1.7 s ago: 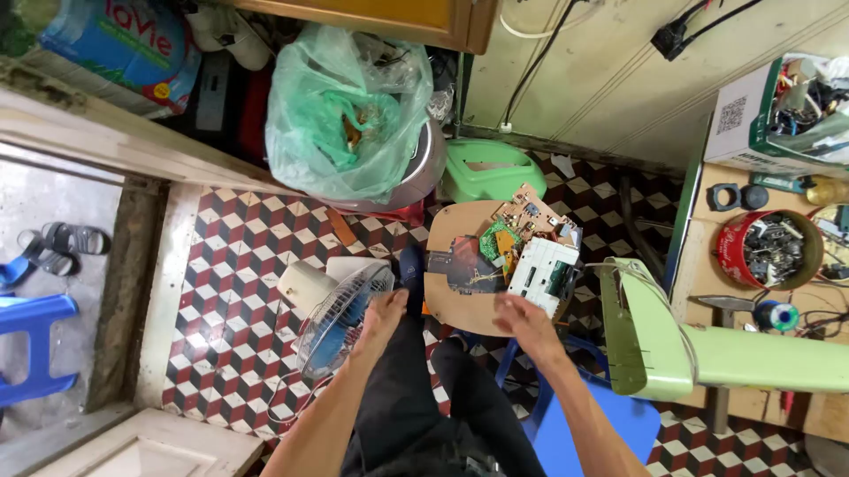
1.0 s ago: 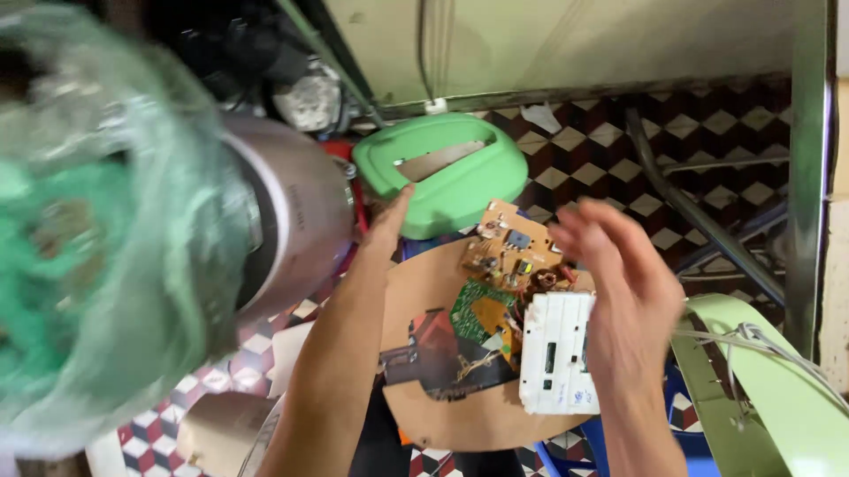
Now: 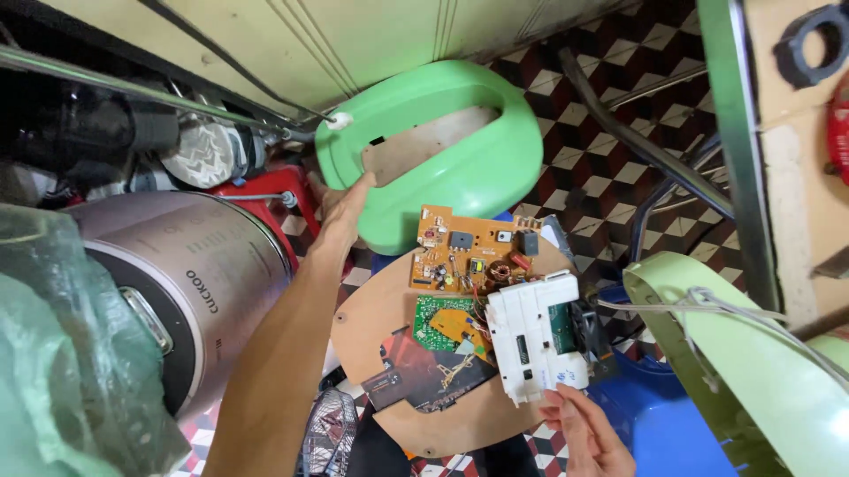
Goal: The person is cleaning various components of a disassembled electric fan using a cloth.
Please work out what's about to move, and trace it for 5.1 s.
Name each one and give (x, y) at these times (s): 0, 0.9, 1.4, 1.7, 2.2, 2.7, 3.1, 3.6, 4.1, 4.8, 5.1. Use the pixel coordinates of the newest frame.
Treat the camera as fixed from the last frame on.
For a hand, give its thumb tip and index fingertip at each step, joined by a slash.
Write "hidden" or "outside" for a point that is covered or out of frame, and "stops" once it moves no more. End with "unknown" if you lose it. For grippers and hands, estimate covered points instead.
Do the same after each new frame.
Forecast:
green plastic fan base: (431, 152) (458, 130) (455, 128) (455, 130) (509, 126) (474, 200) (490, 325) (506, 301) (517, 313) (474, 311) (474, 311)
orange circuit board assembly: (471, 254) (471, 254) (459, 244) (440, 277) (441, 294) hidden hidden hidden hidden hidden hidden
clear plastic bag: hidden hidden hidden hidden hidden hidden (373, 162) (373, 162) (373, 162) (373, 162) (356, 145)
pale green fan motor cover: hidden hidden hidden hidden hidden hidden (377, 164) (377, 164) (377, 164) (377, 164) (361, 153)
left hand: (374, 182)/(311, 180) (391, 138)/(380, 143) (388, 145)/(356, 151) (393, 143)/(351, 146) (421, 167)/(418, 169) (429, 353)/(389, 326) (463, 453)/(405, 430) (422, 434)/(437, 408) (390, 260)/(382, 246) (374, 180)/(357, 154) (355, 163)/(355, 160)
right hand: (569, 407)/(562, 388) (470, 417)/(471, 396) (464, 264)/(493, 229) (445, 281)/(469, 243) (447, 303)/(469, 258) outside/(551, 449) (644, 445)/(630, 404) (631, 406)/(633, 375) (468, 397)/(489, 323) (486, 210)/(505, 165) (492, 198)/(511, 160)

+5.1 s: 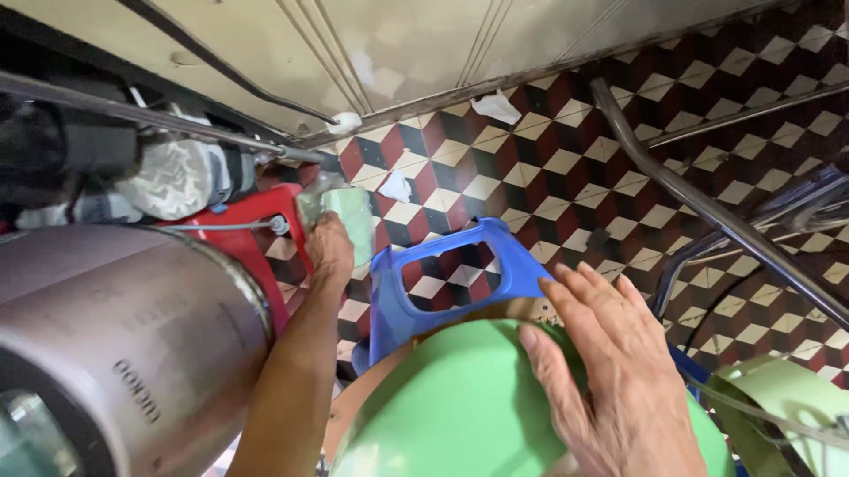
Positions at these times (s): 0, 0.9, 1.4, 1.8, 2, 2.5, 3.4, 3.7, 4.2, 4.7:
pale green fan motor cover: (345, 219) hidden hidden hidden hidden hidden outside hidden hidden hidden
right hand: (528, 332)/(551, 277) outside outside outside outside outside outside outside outside outside

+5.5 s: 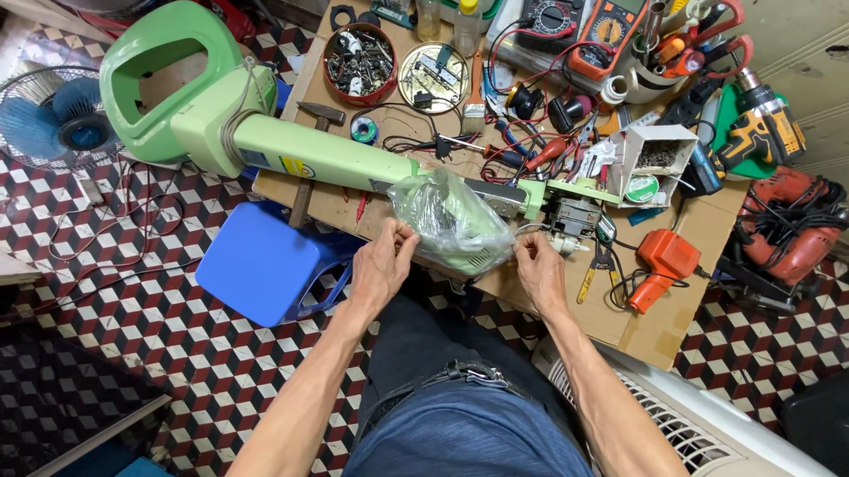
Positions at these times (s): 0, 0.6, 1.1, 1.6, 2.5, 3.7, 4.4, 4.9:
clear plastic bag: (451, 219) (451, 226) (453, 228) (451, 244) (456, 240) (452, 245) (436, 261) (399, 248)
pale green fan motor cover: (454, 223) (454, 228) (450, 225) (457, 246) (456, 240) (454, 242) (457, 241) (448, 237)
left hand: (415, 239)/(403, 235) (397, 214)/(392, 219) (401, 203)/(412, 202) (385, 215)/(403, 208) (444, 219)/(416, 177) (397, 230)/(400, 225) (398, 249)/(415, 248) (373, 239)/(385, 239)
right hand: (517, 247)/(517, 248) (509, 249)/(509, 242) (511, 250)/(501, 246) (527, 260)/(524, 254) (495, 268)/(492, 260) (489, 280)/(485, 275) (475, 299)/(470, 286) (473, 280)/(483, 265)

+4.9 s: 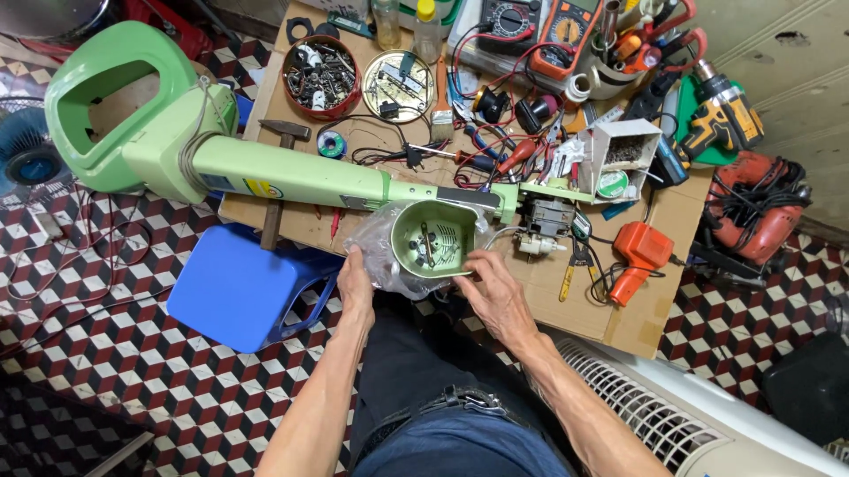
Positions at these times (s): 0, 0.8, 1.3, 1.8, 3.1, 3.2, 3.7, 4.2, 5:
clear plastic bag: (382, 254) (411, 261) (421, 268) (413, 283) (429, 229) (421, 233) (437, 239) (436, 228) (456, 215)
pale green fan motor cover: (430, 240) (455, 228) (452, 232) (428, 229) (404, 187) (400, 187) (386, 183) (391, 217) (350, 117)
left hand: (354, 248)/(366, 246) (386, 247)/(401, 254) (396, 242)/(402, 230) (413, 250)/(413, 241) (413, 238)/(368, 144) (407, 236)/(364, 142) (390, 228)/(344, 140) (395, 265)/(386, 170) (341, 168)/(278, 110)
right hand: (459, 282)/(467, 266) (473, 286)/(479, 277) (480, 285)/(482, 283) (453, 287)/(453, 285) (530, 218)/(505, 197) (514, 222)/(502, 196) (454, 240)/(449, 230) (445, 223)/(443, 214) (533, 211)/(512, 208)

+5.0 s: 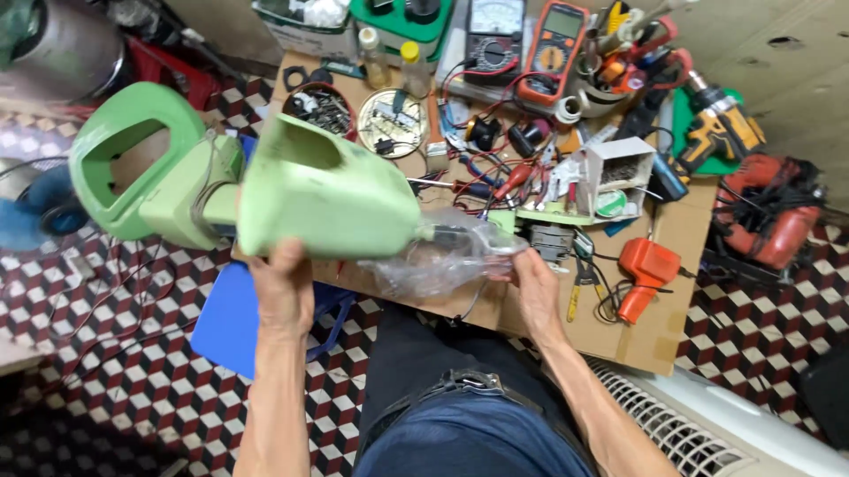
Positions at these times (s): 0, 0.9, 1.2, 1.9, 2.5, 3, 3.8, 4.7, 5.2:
clear plastic bag: (444, 258) (350, 106) (383, 110) (381, 114) (404, 117) (396, 98) (393, 102) (397, 104) (391, 91)
pale green fan motor cover: (325, 192) (165, 185) (225, 136) (343, 152) (386, 185) (389, 164) (415, 166) (402, 127) (390, 117)
left hand: (315, 247)/(261, 188) (182, 224)/(94, 195) (248, 176)/(164, 124) (322, 171)/(326, 87) (362, 147)/(350, 130) (361, 121)/(344, 117) (350, 128)/(348, 121) (338, 111)/(365, 131) (330, 100)/(376, 138)
right hand: (519, 252)/(499, 249) (412, 135)/(404, 143) (430, 147)/(421, 154) (432, 177)/(424, 178) (442, 179)/(437, 178) (434, 178)/(441, 171) (418, 179)/(457, 160) (392, 147)/(451, 94) (380, 144)/(438, 84)

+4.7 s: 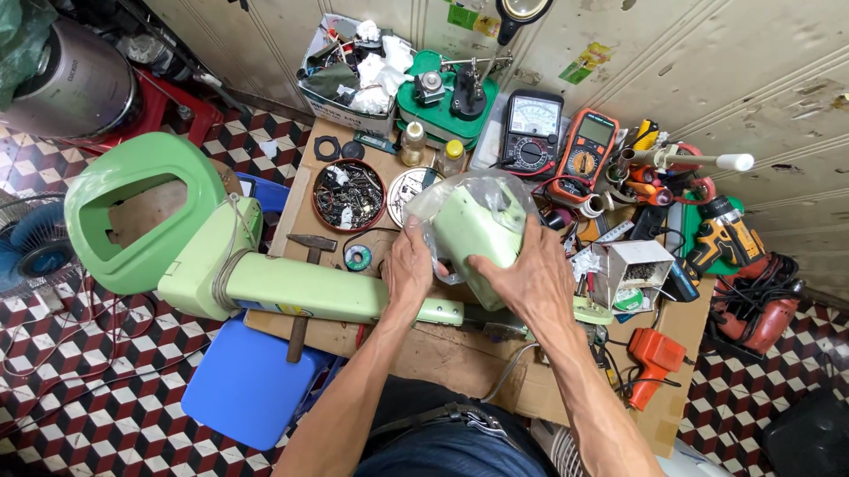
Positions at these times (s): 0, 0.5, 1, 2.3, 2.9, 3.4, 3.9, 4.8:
clear plastic bag: (471, 212) (468, 201) (473, 236) (449, 195) stops
pale green fan motor cover: (480, 241) (474, 237) (524, 302) (502, 305) (473, 317) (438, 360) (479, 337) (512, 323)
small white cloth: (585, 264) (585, 264) (585, 264) (585, 264) (585, 264) (584, 239) (595, 235) (572, 324)
left hand: (413, 218)/(429, 227) (406, 206)/(439, 235) (415, 228)/(421, 225) (460, 354)/(440, 310) (460, 375)/(426, 337) (428, 413)/(398, 388) (469, 386)/(435, 360) (514, 388)/(460, 352)
right hand: (472, 265)/(532, 213) (465, 267)/(526, 209) (540, 319)/(587, 273) (531, 342)/(533, 312) (625, 270)/(623, 253) (595, 252)/(589, 248) (620, 247)/(622, 249) (562, 384)/(583, 331)

